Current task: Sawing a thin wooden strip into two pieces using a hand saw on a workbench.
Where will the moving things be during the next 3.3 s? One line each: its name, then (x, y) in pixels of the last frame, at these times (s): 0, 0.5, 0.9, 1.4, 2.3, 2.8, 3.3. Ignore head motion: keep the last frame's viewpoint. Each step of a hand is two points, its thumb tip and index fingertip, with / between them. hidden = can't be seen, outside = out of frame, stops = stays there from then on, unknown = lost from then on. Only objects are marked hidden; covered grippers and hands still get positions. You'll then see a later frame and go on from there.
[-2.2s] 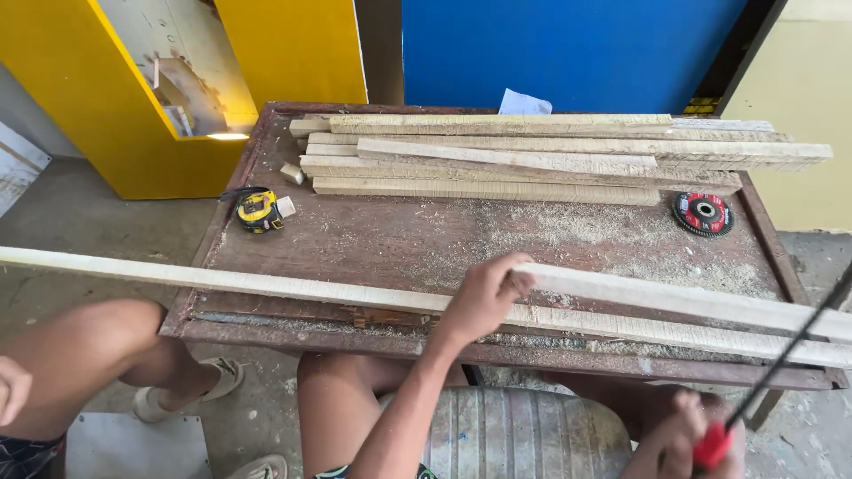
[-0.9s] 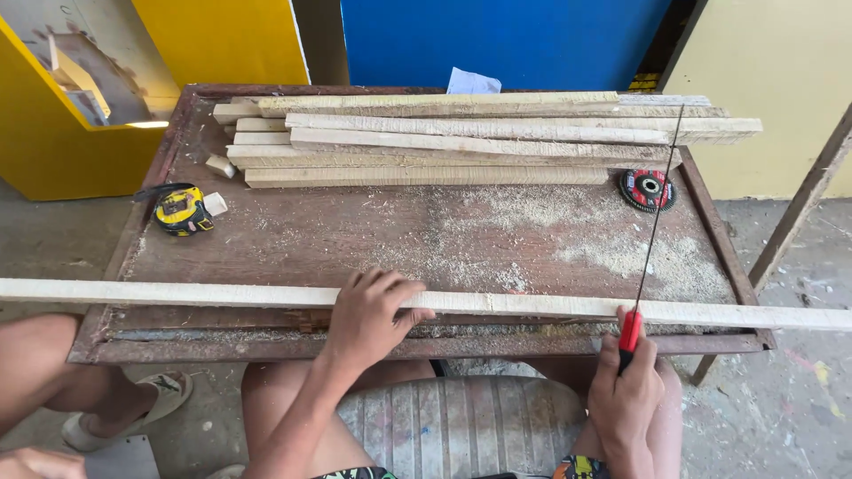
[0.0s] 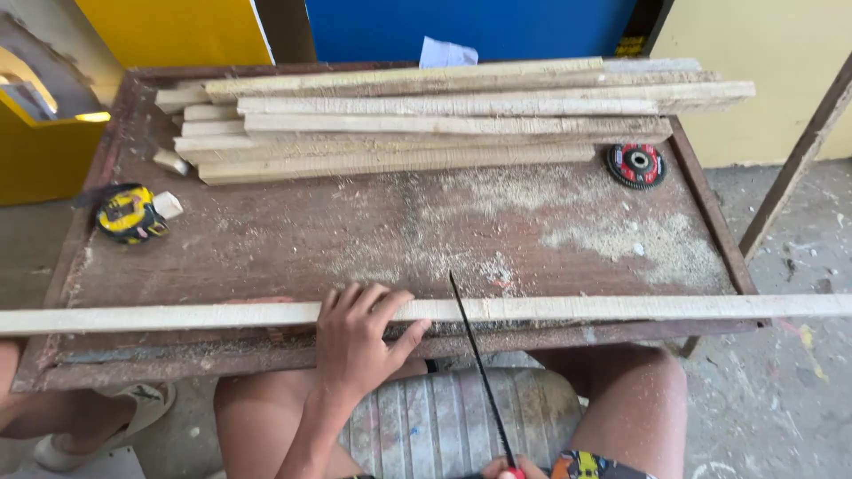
hand saw with red handle: (493, 406) (588, 377) (503, 357) (501, 351) (505, 392) (499, 336) (506, 356)
left hand: (431, 320)/(406, 295) (437, 312)/(411, 293) (458, 279)/(447, 292) (454, 278)/(446, 292) (453, 285)/(448, 292) stops
right hand: (517, 441)/(501, 448) (564, 431)/(547, 439) (502, 403)/(488, 423) (499, 406)/(503, 421) (498, 456)/(503, 446) (485, 398)/(484, 424) (510, 443)/(518, 476)

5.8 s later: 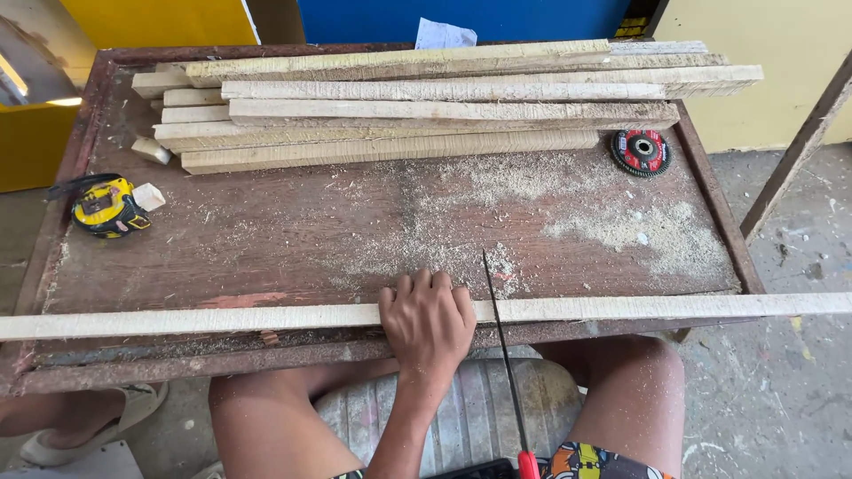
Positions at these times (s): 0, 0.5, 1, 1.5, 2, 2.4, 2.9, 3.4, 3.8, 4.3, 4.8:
hand saw with red handle: hidden (497, 311) (504, 365) (497, 313) stops
left hand: (449, 295)/(446, 297) (452, 282)/(445, 291) (454, 281)/(445, 289) (449, 317)/(454, 307) (443, 474)/(445, 475) outside/(468, 463) (484, 460)/(481, 467) (504, 467)/(499, 447) (506, 466)/(499, 455) (507, 468)/(502, 459) (512, 478)/outside

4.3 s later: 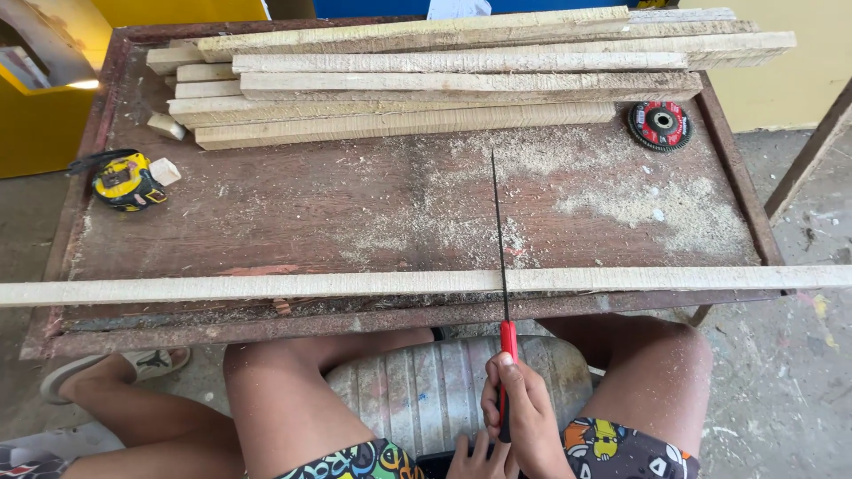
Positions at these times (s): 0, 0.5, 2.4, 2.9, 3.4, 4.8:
hand saw with red handle: (505, 290) (505, 289) (518, 303) (521, 313) (523, 323) (531, 363)
left hand: (516, 444)/(512, 436) (521, 455)/(516, 464) (465, 249)/(456, 253) stops
right hand: (503, 355)/(493, 388) (502, 360)/(488, 371) (519, 383)/(508, 401) unknown

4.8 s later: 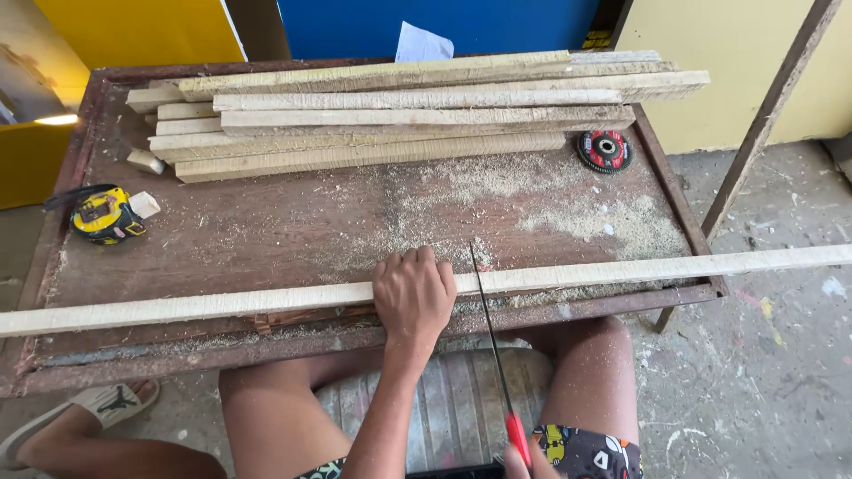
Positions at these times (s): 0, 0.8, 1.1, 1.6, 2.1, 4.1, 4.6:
hand saw with red handle: (501, 370) (496, 359) (487, 320) (490, 340) (501, 368) hidden hidden
right hand: (511, 447)/(500, 423) (497, 409)/(493, 441) (488, 377)/(487, 405) (507, 427)/(493, 435) (509, 437)/(504, 414) unknown

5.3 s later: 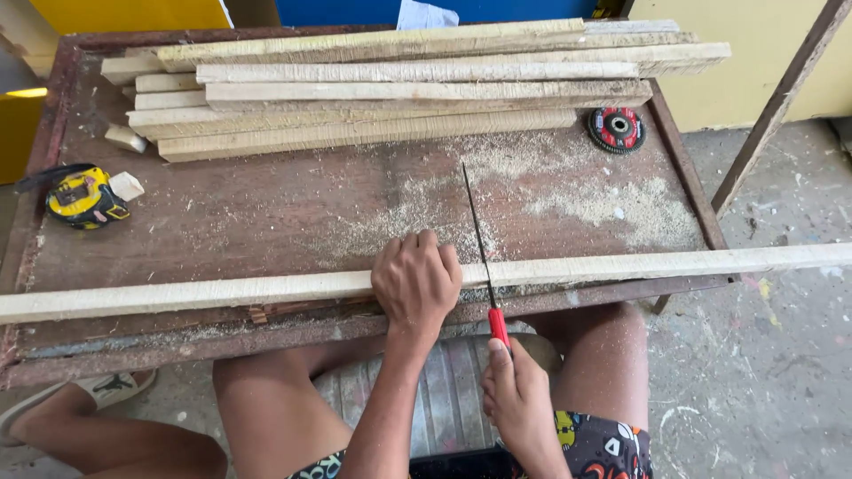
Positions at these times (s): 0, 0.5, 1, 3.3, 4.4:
hand saw with red handle: (490, 286) (502, 315) (508, 385) (515, 412) (462, 289)
long thin wooden strip: (397, 281) (410, 304) (408, 301) (412, 302) (373, 280)
left hand: (436, 242)/(435, 259) (454, 270)/(449, 281) (454, 273)/(448, 282) (453, 272)/(450, 280) (404, 246)/(406, 267)
right hand: (498, 341)/(499, 374) (509, 379)/(509, 413) (514, 462)/(509, 444) (530, 478)/(511, 471) (466, 347)/(471, 386)

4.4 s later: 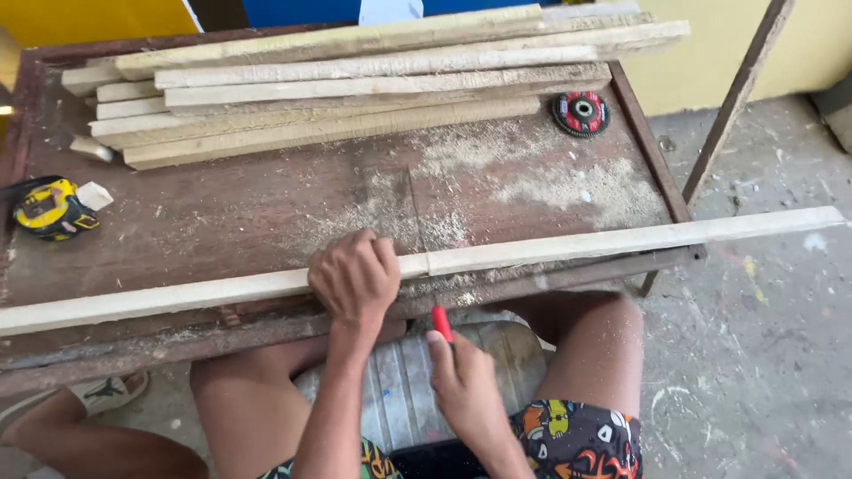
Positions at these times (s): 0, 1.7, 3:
hand saw with red handle: (431, 282) (420, 297) (616, 279)
long thin wooden strip: (343, 277) (314, 249) (230, 224)
left hand: (372, 242)/(376, 263) (343, 199)/(351, 243) (339, 164)/(343, 197)
right hand: (437, 337)/(444, 376) (423, 331)/(430, 365) (573, 342)/(593, 343)

